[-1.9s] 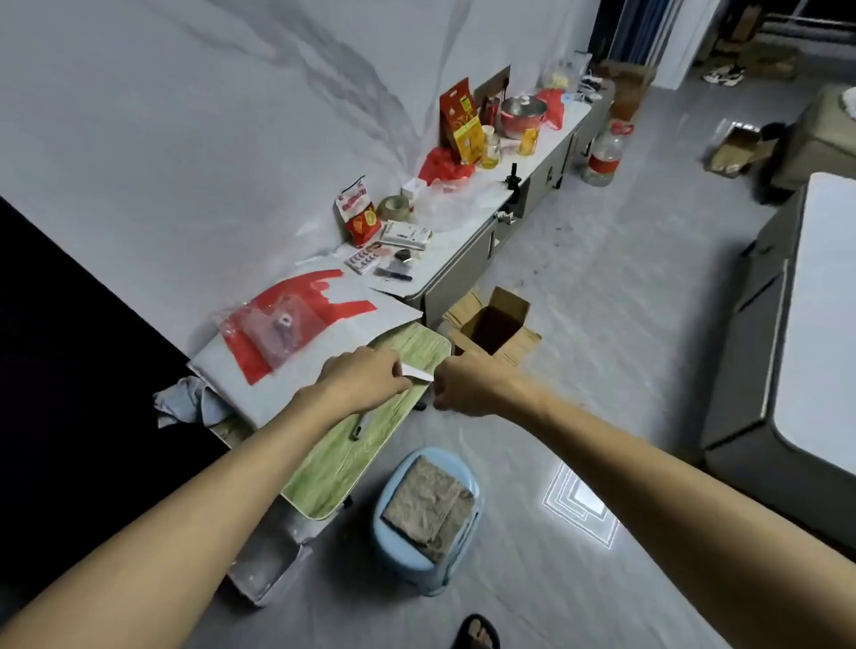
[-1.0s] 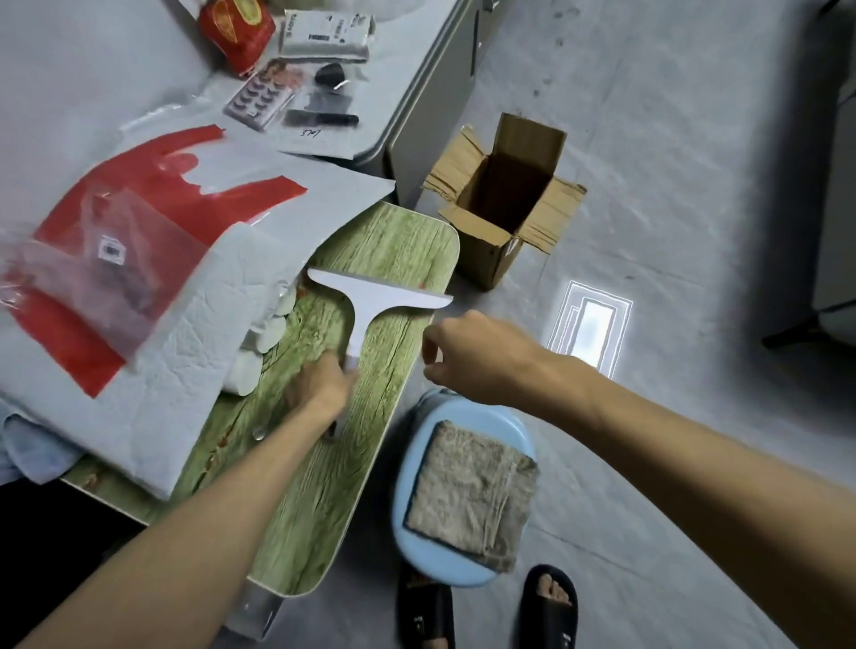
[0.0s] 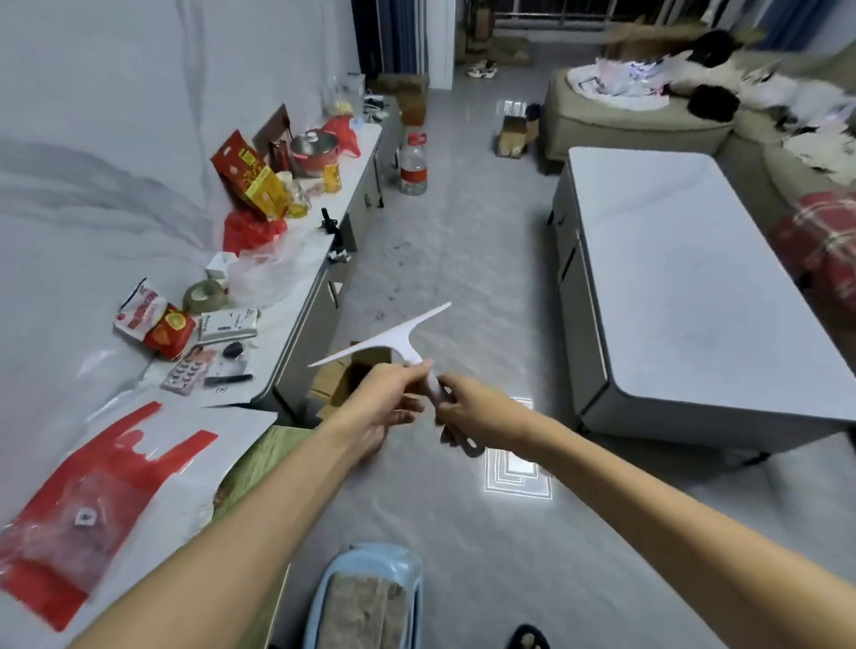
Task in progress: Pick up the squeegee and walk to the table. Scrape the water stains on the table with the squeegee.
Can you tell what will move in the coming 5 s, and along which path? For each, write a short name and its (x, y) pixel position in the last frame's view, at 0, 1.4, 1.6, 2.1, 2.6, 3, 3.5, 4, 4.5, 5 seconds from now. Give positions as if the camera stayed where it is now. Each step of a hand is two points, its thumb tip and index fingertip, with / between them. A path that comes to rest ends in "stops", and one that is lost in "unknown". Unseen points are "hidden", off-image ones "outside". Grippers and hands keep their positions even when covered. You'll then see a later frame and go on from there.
white squeegee with gray handle: (405, 348) (676, 39) (684, 28) (690, 24) (712, 73) (715, 103) (730, 107) (720, 122) stops
left hand: (451, 353)/(452, 377) (670, 30)/(662, 38) (679, 14)/(671, 21) (674, 12)/(668, 17) (681, 62)/(679, 67) (670, 109)/(671, 113) (664, 137)/(669, 140) stops
right hand: (463, 396)/(452, 395) (690, 59)/(684, 60) (694, 42)/(690, 48) (697, 36)/(691, 42) (709, 80)/(708, 84) (709, 106)/(710, 113) (726, 113)/(735, 112) (718, 129)/(722, 128) (725, 127)/(728, 128) (724, 126)/(729, 126)

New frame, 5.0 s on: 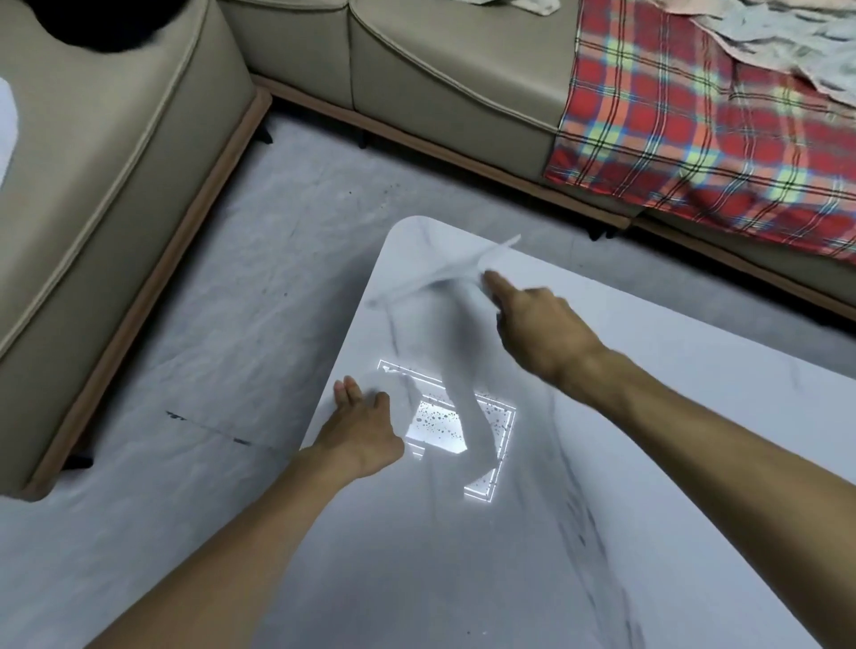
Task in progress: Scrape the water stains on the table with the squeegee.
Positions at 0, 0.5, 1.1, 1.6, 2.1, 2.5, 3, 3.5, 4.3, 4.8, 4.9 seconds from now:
white squeegee with gray handle: (464, 270) (473, 304) (517, 297) (522, 288) (506, 357) (409, 296) (378, 362) (451, 432) (472, 469) (458, 457) (496, 473)
left hand: (382, 427)/(380, 397) (380, 436)/(375, 403) (380, 464)/(374, 436) (389, 464)/(386, 441) (359, 454)/(355, 453) (320, 454)/(312, 464) (303, 472)/(303, 466) (289, 471)/(298, 470) (322, 518)/(321, 478) (323, 533)/(332, 491) (320, 526)/(328, 492)
right hand: (509, 305)/(485, 265) (512, 362)/(494, 309) (548, 349)/(538, 308) (548, 340)/(541, 316) (550, 409)/(539, 396) (453, 346)/(430, 300) (441, 404)/(400, 357) (517, 454)/(471, 420) (547, 492)/(508, 459) (530, 486)/(499, 454) (558, 501)/(526, 465)

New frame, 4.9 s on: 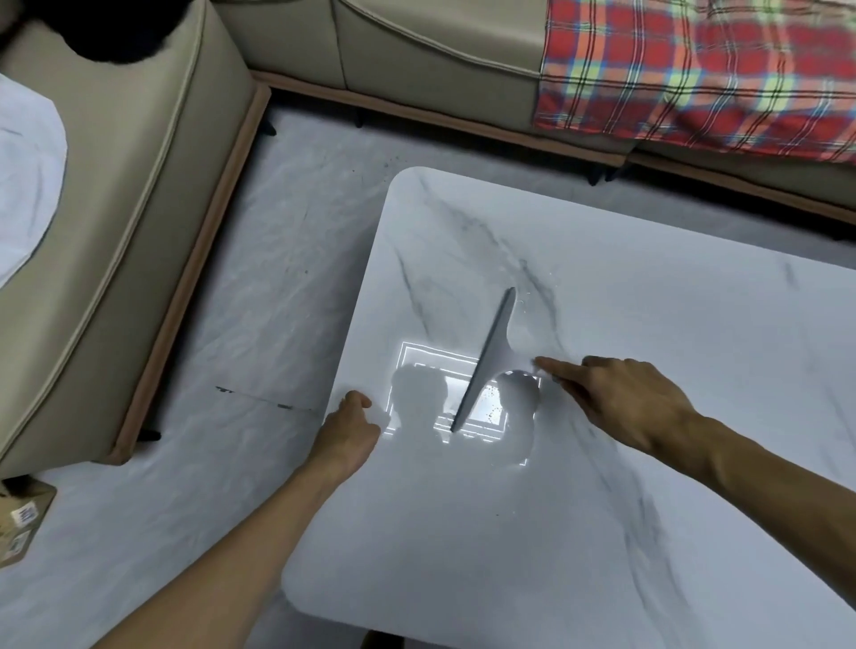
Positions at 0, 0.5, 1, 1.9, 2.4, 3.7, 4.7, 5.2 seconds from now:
white squeegee with gray handle: (506, 360) (359, 447) (356, 497) (324, 573) (441, 542) (407, 606) (547, 584) (400, 489)
left hand: (364, 428)/(368, 404) (313, 459)/(320, 441) (296, 482)/(298, 465) (272, 553)/(273, 533) (291, 576)/(297, 550) (330, 571)/(333, 554) (335, 552)/(348, 554) (354, 499)/(357, 484)
right hand: (561, 373)/(531, 351) (429, 452)/(393, 439) (425, 485)/(378, 474) (395, 559)/(344, 552) (510, 530)/(460, 522) (486, 576)/(441, 580) (609, 571)/(569, 562) (466, 484)/(425, 475)

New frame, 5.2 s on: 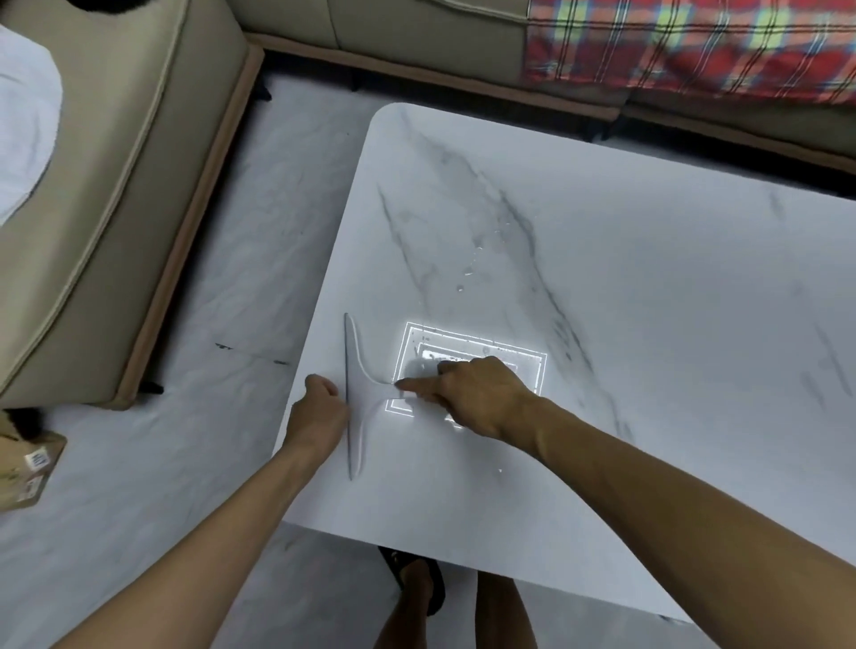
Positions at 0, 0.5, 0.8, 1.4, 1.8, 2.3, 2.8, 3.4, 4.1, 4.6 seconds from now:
white squeegee with gray handle: (370, 392) (526, 352) (437, 325) (457, 266) (547, 248) (504, 148) (620, 216) (650, 236) (688, 239) (678, 173)
left hand: (328, 407)/(332, 396) (387, 375)/(384, 369) (377, 341)/(377, 335) (376, 294)/(382, 281) (400, 281)/(405, 273) (436, 268)/(433, 265) (445, 285)/(445, 285) (463, 304)/(459, 297) (462, 336)/(472, 330) (476, 331)/(473, 323)
right hand: (434, 388)/(395, 381) (577, 350)/(543, 333) (501, 327)/(457, 314) (515, 276)/(482, 260) (608, 267)/(579, 251) (550, 185)/(532, 162) (674, 260)/(657, 228) (685, 296)/(674, 262) (707, 293)/(701, 266) (687, 207)/(684, 187)

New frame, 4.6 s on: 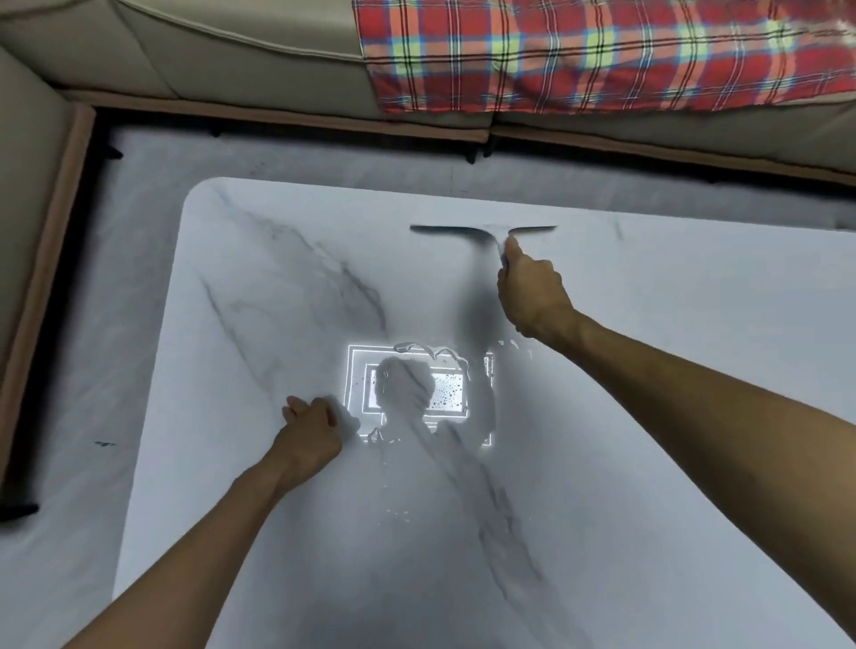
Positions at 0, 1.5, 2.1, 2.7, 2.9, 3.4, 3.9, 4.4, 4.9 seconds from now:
white squeegee with gray handle: (498, 233) (274, 456) (297, 527) (315, 522) (436, 518) outside (488, 642) outside outside
left hand: (322, 429)/(325, 414) (242, 607)/(247, 587) (185, 620)/(187, 609) outside outside/(241, 636) outside outside outside outside
right hand: (510, 270)/(510, 245) (345, 476)/(318, 447) (370, 544)/(318, 522) (410, 534)/(361, 510) (508, 546)/(468, 512) (385, 648)/(314, 642) (554, 639)/(506, 621) (528, 642)/outside outside

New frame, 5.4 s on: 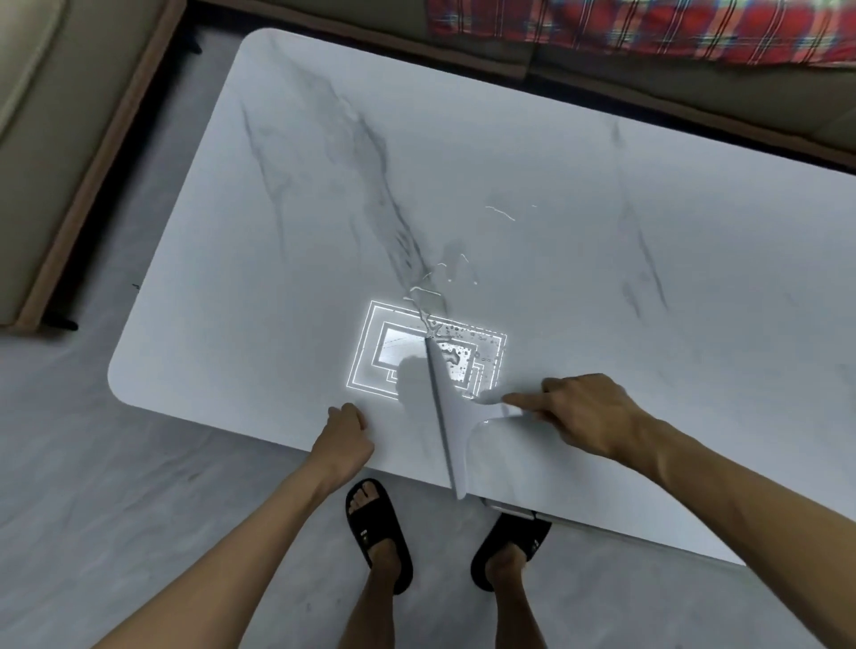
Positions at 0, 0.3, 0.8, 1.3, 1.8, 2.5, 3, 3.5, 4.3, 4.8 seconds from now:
white squeegee with gray handle: (467, 415) (544, 408) (309, 405) (487, 327) (241, 402) (479, 343) (434, 282) (539, 180) (565, 84) (621, 153)
left hand: (354, 441)/(363, 432) (387, 438)/(395, 433) (287, 427)/(287, 419) (332, 415)/(340, 410) (216, 424)/(220, 415) (331, 403)/(333, 396) (363, 346)/(363, 336) (436, 277)/(431, 279) (469, 266)/(460, 258) unknown
right hand: (539, 403)/(500, 390) (605, 404)/(567, 387) (379, 387)/(331, 380) (553, 334)/(519, 316) (314, 380)/(268, 373) (547, 344)/(513, 327) (493, 277)/(459, 266) (588, 177)/(566, 164) (599, 99)/(585, 86) (670, 174)/(646, 160)

